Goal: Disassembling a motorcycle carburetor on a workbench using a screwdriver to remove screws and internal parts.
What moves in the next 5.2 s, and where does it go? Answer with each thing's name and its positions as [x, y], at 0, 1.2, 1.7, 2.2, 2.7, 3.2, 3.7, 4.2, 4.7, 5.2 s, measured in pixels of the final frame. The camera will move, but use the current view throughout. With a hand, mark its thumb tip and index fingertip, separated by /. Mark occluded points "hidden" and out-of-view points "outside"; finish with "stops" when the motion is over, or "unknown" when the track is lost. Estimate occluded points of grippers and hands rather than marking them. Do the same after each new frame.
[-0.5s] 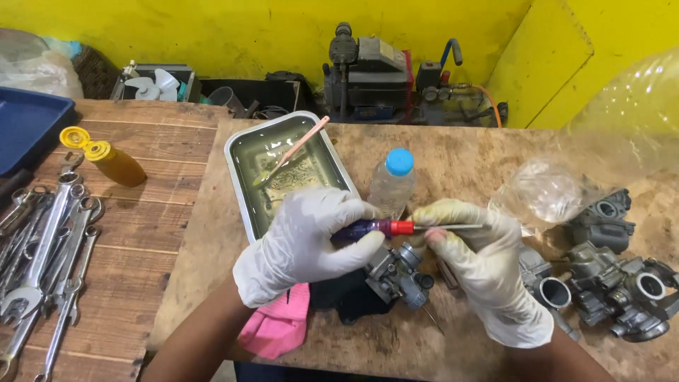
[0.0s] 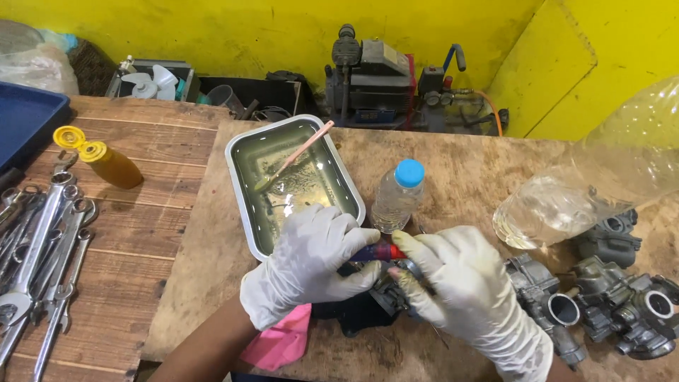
dark blue screwdriver handle: [361, 253] [369, 262] [337, 230] [341, 232] [345, 235] [348, 237] [355, 242] [362, 255] [366, 263] [488, 300]
reversible screwdriver shaft with red collar: [398, 251] hidden [414, 241] [419, 243] [447, 248] [457, 230] [434, 236] [417, 247] [420, 251] [438, 276]
left hand: [380, 257]/[374, 233] [385, 266]/[381, 222] [360, 231]/[347, 199] [363, 233]/[352, 201] [368, 235]/[360, 205] [368, 238]/[362, 208] [376, 249]/[369, 215] [382, 257]/[379, 233] [394, 269]/[386, 239] [389, 302]/[384, 214]
right hand: [397, 268]/[400, 234] [386, 274]/[385, 227] [430, 255]/[419, 222] [429, 254]/[421, 231] [441, 251]/[439, 235] [466, 234]/[466, 218] [423, 246]/[424, 225] [400, 249]/[405, 235] [399, 266]/[396, 238] [451, 303]/[449, 266]

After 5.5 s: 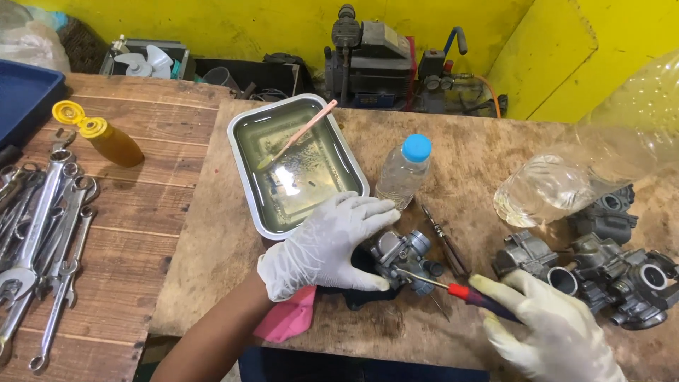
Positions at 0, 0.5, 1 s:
dark blue screwdriver handle: [494, 306] [492, 328] [487, 343]
reversible screwdriver shaft with red collar: [443, 286] [441, 300] [433, 304]
right hand: [490, 320]/[476, 274] [486, 327]/[477, 294] [480, 349]/[476, 328]

